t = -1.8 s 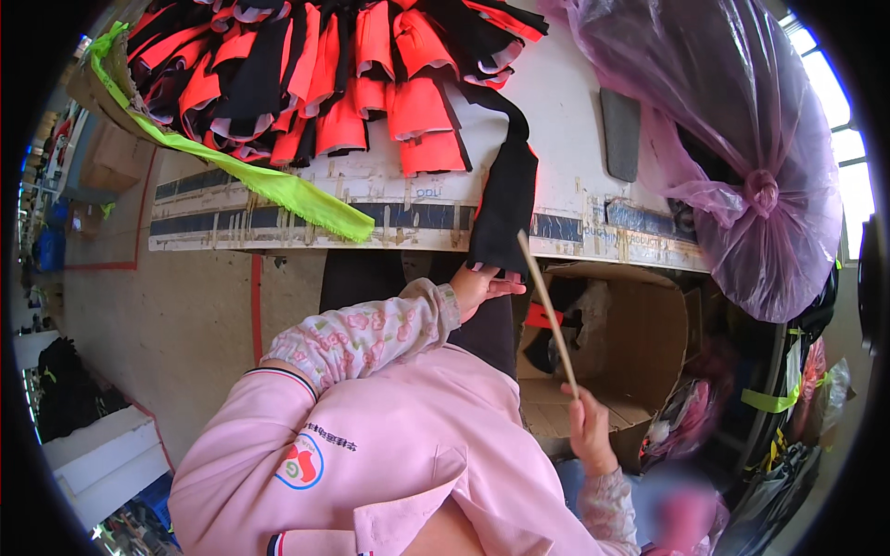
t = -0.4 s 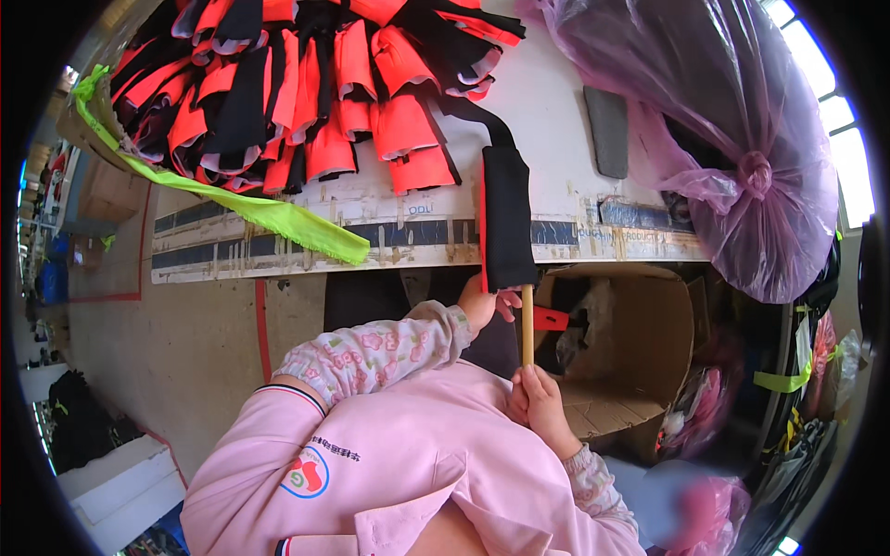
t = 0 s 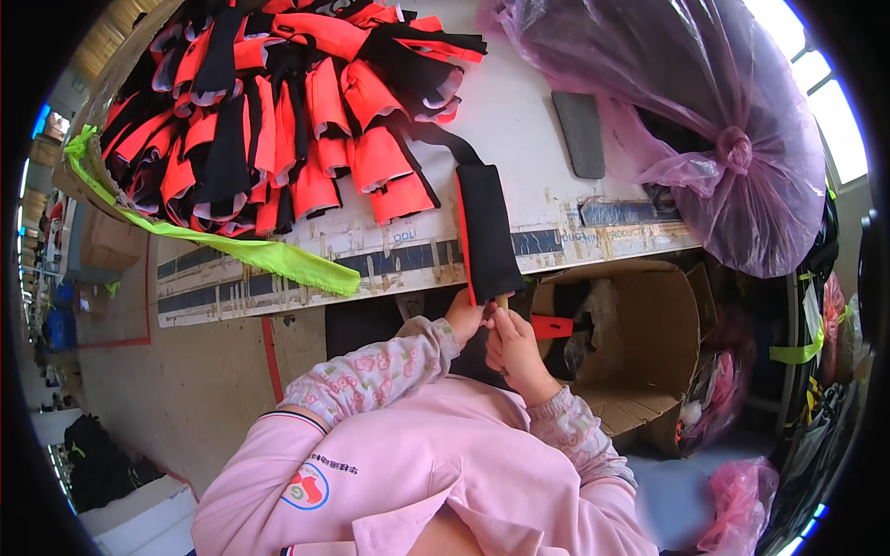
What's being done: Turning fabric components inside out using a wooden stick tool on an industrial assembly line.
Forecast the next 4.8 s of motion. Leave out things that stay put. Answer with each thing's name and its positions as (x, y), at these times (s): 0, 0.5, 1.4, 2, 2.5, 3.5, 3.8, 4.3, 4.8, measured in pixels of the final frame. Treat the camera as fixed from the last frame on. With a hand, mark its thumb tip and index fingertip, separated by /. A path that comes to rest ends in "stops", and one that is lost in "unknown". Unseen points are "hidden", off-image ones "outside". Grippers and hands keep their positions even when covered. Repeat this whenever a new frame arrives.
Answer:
wooden stick: (502, 300) (564, 292) (561, 178) stops
black and orange fabric pouch with strap: (487, 232) (454, 195) (475, 208) (481, 205) (497, 223) (506, 227) (502, 230) (496, 231) (486, 226)
gray foam pad: (580, 133) (580, 133) (606, 166) (493, 311) (478, 290) hidden hidden hidden hidden
left hand: (494, 287)/(504, 296) (467, 248)/(485, 257) (481, 262)/(496, 270) (481, 256)/(505, 265) (504, 290)/(510, 285) (496, 294)/(506, 299) (497, 293)/(505, 300) (485, 288)/(494, 288) (488, 278)/(498, 283)
right hand: (503, 311)/(495, 327) (583, 362)/(590, 365) (583, 213)/(581, 204) (559, 315)/(532, 277) (506, 297)/(502, 277) (487, 289)/(486, 290) (485, 307)/(492, 317) (475, 304)/(480, 303) (516, 291)/(507, 263)

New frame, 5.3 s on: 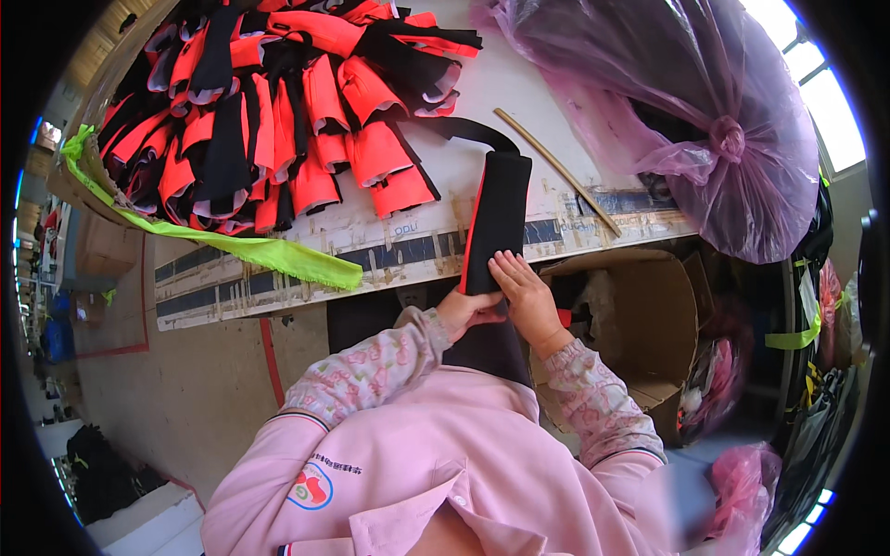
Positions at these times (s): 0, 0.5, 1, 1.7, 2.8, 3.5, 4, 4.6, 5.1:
black and orange fabric pouch with strap: (498, 222) (496, 224) (490, 245) (531, 251) (669, 315) hidden hidden hidden hidden
black and orange fabric pouch with strap: (413, 72) (413, 72) (413, 72) (413, 72) (413, 72) (459, 102) (493, 204) (474, 218) (474, 217)
left hand: (488, 283)/(499, 283) (494, 287)/(500, 300) (498, 295)/(498, 304) (462, 222)/(498, 238) (457, 215)/(457, 208) (476, 144)/(478, 131) (475, 272)/(462, 253) (460, 280)/(469, 271) (469, 271)/(490, 279)
right hand: (512, 293)/(496, 261) (493, 279)/(496, 249) (456, 195)/(478, 158) (565, 295)/(569, 275) (709, 348)/(714, 325) (592, 267)/(599, 233) (515, 257)/(508, 215) (501, 273)/(493, 225) (504, 269)/(492, 226)

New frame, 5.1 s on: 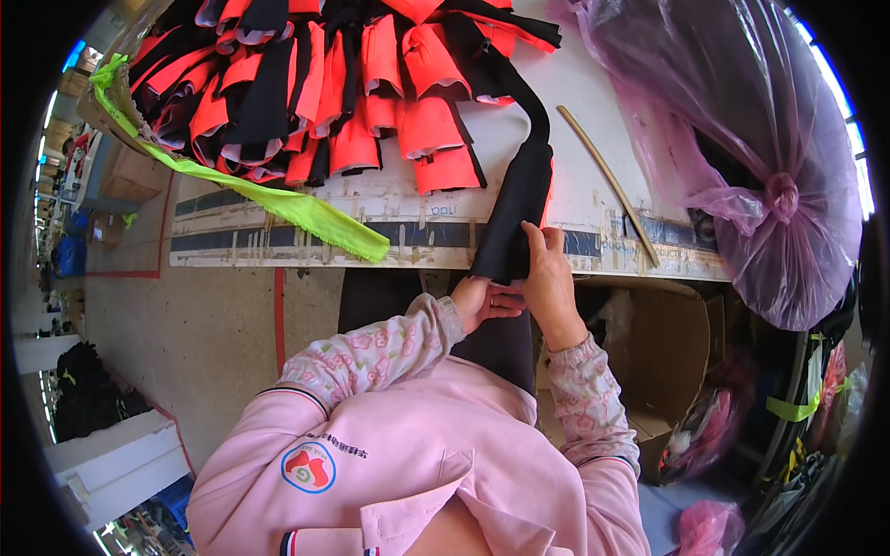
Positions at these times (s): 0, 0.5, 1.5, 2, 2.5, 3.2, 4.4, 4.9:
wooden stick: (610, 182) (610, 182) (610, 182) (610, 182) (646, 142) (834, 154) (644, 110) (597, 110)
black and orange fabric pouch with strap: (516, 213) (509, 217) (510, 222) (518, 224) (516, 224) (514, 230) (523, 228) (522, 222)
large pink plastic bag of foam pads: (744, 142) (744, 142) (744, 142) (744, 142) (744, 142) (779, 102) (746, 113) (737, 118)
left hand: (498, 266)/(518, 279) (503, 277)/(520, 278) (511, 280)/(524, 278) (506, 272)/(524, 278) (502, 277)/(516, 282) (498, 284)/(514, 292) (508, 284)/(522, 296) (508, 279)/(523, 287)
right hand: (535, 273)/(533, 227) (512, 222)/(537, 178) (483, 219)/(514, 174) (632, 210)/(641, 191) (663, 223)/(665, 217) (810, 188)/(804, 183) (680, 182)/(678, 179) (639, 179)/(636, 180)

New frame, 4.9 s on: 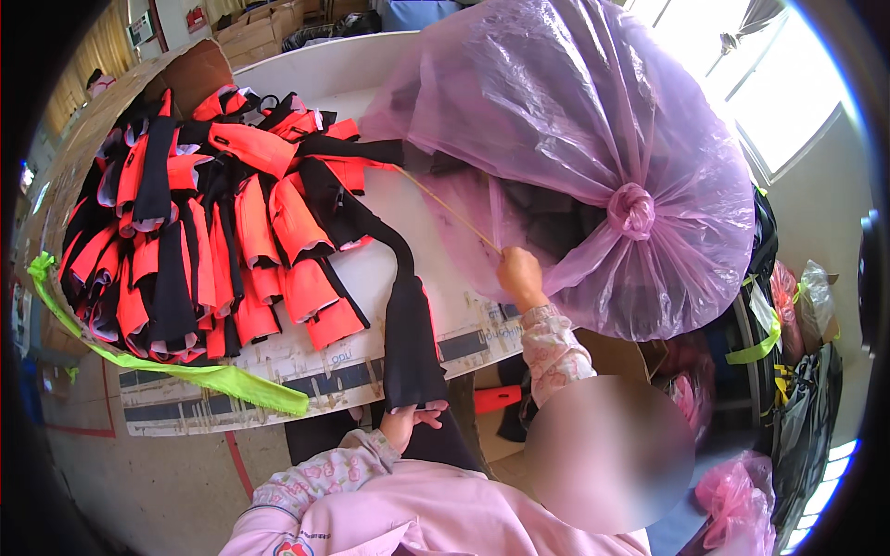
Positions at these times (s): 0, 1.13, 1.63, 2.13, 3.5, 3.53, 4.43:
wooden stick: (452, 213) (493, 448) (462, 421) (454, 410) (503, 385) (503, 371) (430, 211)
black and orange fabric pouch with strap: (412, 343) (425, 339) (427, 340) (414, 338) (357, 305) (362, 307) (418, 326)
large pink plastic bag of foam pads: (584, 160) (587, 184) stops
left hand: (417, 393)/(434, 394) (436, 385)/(453, 385) (439, 386)/(453, 393) (438, 383)/(455, 393) (383, 351)/(401, 360) (388, 354)/(405, 363) (425, 375)/(437, 384)
right hand: (507, 260)/(505, 261) (545, 491)/(542, 498) (478, 437)/(474, 453) (472, 424)/(475, 442) (532, 438)/(533, 436) (531, 427)/(533, 425) (555, 358)/(581, 338)

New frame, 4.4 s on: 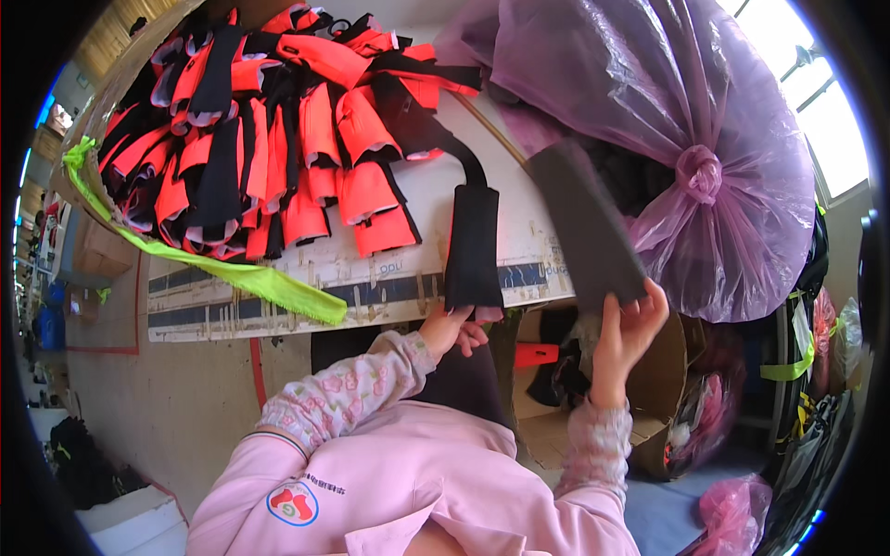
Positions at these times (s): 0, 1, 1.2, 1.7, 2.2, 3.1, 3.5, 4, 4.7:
left hand: (474, 301)/(484, 315) (487, 321)/(496, 328) (487, 331)/(496, 331) (477, 321)/(482, 331) (472, 321)/(479, 324) (468, 314)/(472, 318) (463, 315)/(478, 319) (475, 330)/(479, 338) (472, 316)/(479, 326)
right hand: (617, 299)/(646, 283) (488, 342)/(493, 337) (483, 361)/(488, 356) (455, 334)/(466, 332) (458, 322)/(459, 328) (478, 337)/(463, 302) (498, 330)/(477, 308) (440, 306)/(458, 260) (473, 331)/(465, 289)

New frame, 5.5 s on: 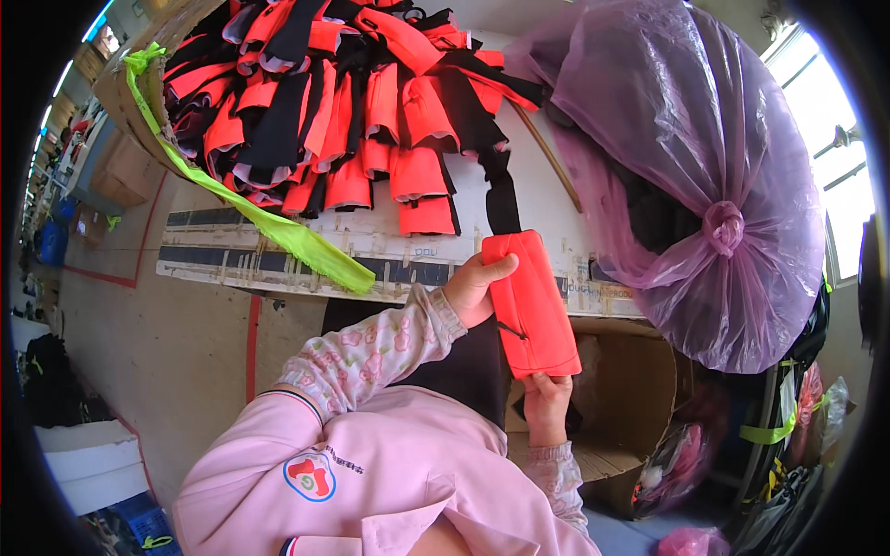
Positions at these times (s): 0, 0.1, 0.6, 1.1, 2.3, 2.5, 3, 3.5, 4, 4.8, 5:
wooden stick: (548, 154) (548, 154) (548, 154) (548, 154) (565, 334) (557, 337) (524, 334) (565, 348) (652, 308) (586, 226) (586, 226)
black and orange fabric pouch with strap: (530, 304) (524, 304) (491, 292) (487, 290) (461, 232) (458, 232) (476, 252) (492, 259) (568, 369) hidden hidden
black and orange fabric pouch with strap: (471, 114) (471, 114) (471, 114) (471, 114) (471, 114) (471, 114) (471, 114) (471, 114) (471, 114) (509, 203) (491, 229)
left hand: (508, 250)/(537, 247) (516, 256)/(530, 249) (500, 256)/(506, 244) (481, 250)/(491, 236) (399, 163)/(429, 159) (406, 168)/(431, 163) (456, 205)/(454, 188) (465, 204)/(468, 192) (504, 234)/(499, 217) (506, 252)/(511, 248) (500, 302)/(501, 297)
right hand: (540, 367)/(550, 344) (534, 365)/(545, 345) (593, 264)/(592, 257) (576, 199)/(580, 199) (599, 383)/(594, 397) (580, 377)/(576, 388) (528, 341)/(523, 359) (581, 372)/(581, 388) (649, 384)/(642, 384) (548, 271)/(555, 243) (518, 296)/(514, 275)

